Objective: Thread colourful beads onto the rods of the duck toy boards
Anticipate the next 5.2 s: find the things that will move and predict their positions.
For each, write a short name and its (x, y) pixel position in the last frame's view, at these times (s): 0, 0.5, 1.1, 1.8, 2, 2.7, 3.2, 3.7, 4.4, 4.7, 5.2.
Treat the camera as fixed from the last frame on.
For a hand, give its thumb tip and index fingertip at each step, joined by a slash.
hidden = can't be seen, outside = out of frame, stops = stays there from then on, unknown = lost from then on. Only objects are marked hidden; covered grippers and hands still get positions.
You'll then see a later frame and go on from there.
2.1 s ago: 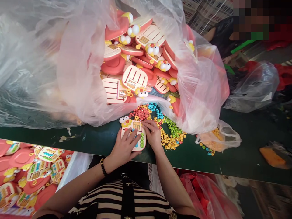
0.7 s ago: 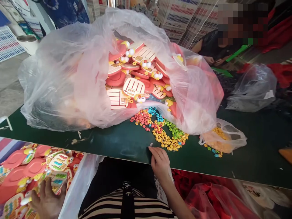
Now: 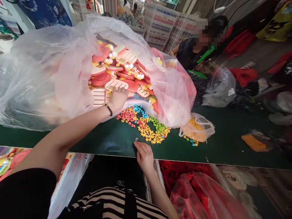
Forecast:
duck toy abacus board: (116, 86) (118, 146) (122, 140) (123, 141) (122, 139) (122, 140) (123, 140) (121, 140) (123, 137) stops
left hand: (124, 94)/(127, 92) (103, 140)/(111, 145) (125, 149)/(127, 140) (125, 150)/(122, 128) (125, 149)/(120, 128) (126, 155)/(123, 136) (125, 153)/(122, 136) (126, 152)/(118, 136) (126, 152)/(121, 133) (125, 152)/(122, 136) (125, 152)/(122, 135)
right hand: (139, 149)/(132, 143) (133, 126)/(130, 122) (127, 128)/(123, 127) (125, 135)/(122, 137) (122, 130)/(118, 132) (129, 129)/(127, 125) (131, 133)/(128, 125) (129, 141)/(127, 132) (136, 123)/(135, 123) (138, 122)/(136, 120) (134, 123)/(131, 121)

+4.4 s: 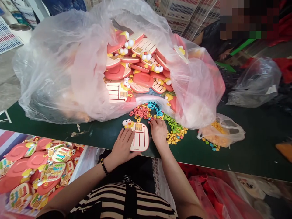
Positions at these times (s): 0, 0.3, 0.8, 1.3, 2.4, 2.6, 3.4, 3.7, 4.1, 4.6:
left hand: (140, 153)/(136, 132) (139, 152)/(136, 135) (139, 152)/(137, 135) (139, 151)/(135, 136) (140, 151)/(134, 131) (140, 151)/(137, 132) (138, 150)/(140, 141) (137, 149)/(140, 141) (135, 149)/(132, 134) (135, 151)/(134, 133)
right hand: (151, 122)/(150, 122) (154, 121)/(151, 119) (150, 122)/(147, 120) (144, 131)/(141, 125) (135, 137)/(132, 136) (150, 126)/(146, 124) (146, 129)/(141, 124) (140, 140)/(138, 130) (143, 134)/(135, 127) (151, 118)/(152, 120)

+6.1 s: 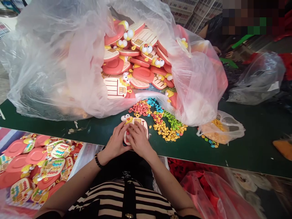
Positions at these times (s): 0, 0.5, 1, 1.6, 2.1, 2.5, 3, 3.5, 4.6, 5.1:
left hand: (132, 143)/(129, 124) (139, 148)/(138, 130) (139, 145)/(135, 124) (135, 148)/(132, 134) (138, 144)/(137, 127) (140, 143)/(137, 124) (140, 144)/(139, 128) (139, 145)/(139, 132) (139, 144)/(137, 127) (138, 145)/(137, 124)
right hand: (126, 134)/(124, 127) (149, 121)/(147, 118) (134, 135)/(133, 125) (140, 114)/(137, 114) (144, 116)/(141, 114) (143, 121)/(140, 119) (147, 116)/(143, 112) (145, 115)/(141, 115) (145, 122)/(142, 122) (151, 115)/(148, 113)

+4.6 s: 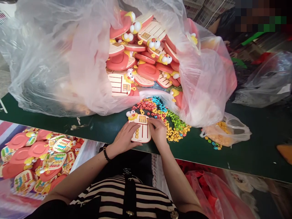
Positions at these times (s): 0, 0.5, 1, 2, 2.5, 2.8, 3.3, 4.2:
left hand: (142, 144)/(141, 126) (141, 144)/(141, 124) (142, 144)/(143, 130) (143, 139)/(143, 123) (143, 144)/(150, 127) (144, 147)/(150, 127) (145, 145)/(144, 131) (149, 146)/(148, 132)
right hand: (149, 121)/(146, 121) (156, 115)/(152, 113) (161, 107)/(159, 106) (142, 134)/(141, 121) (152, 117)/(149, 115) (149, 119)/(145, 117) (148, 130)/(144, 124) (149, 126)/(146, 120)

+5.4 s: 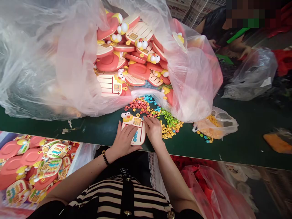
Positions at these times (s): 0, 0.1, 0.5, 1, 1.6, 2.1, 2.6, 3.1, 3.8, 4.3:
right hand: (143, 121)/(141, 117) (143, 121)/(140, 117) (143, 126)/(140, 120) (150, 133)/(146, 127) (161, 119)/(157, 115) (163, 116)/(159, 116) (159, 113)/(156, 111) (142, 123)/(139, 121) (156, 111)/(155, 109) (151, 113)/(148, 111)

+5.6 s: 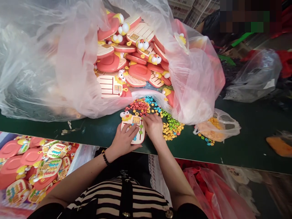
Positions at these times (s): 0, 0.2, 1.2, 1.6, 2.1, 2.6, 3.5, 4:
right hand: (145, 118)/(143, 118) (143, 121)/(140, 121) (145, 119)/(143, 119) (152, 129)/(148, 128) (184, 130)/(182, 128) (185, 133)/(185, 134) (151, 125)/(149, 122) (143, 119)/(141, 118)

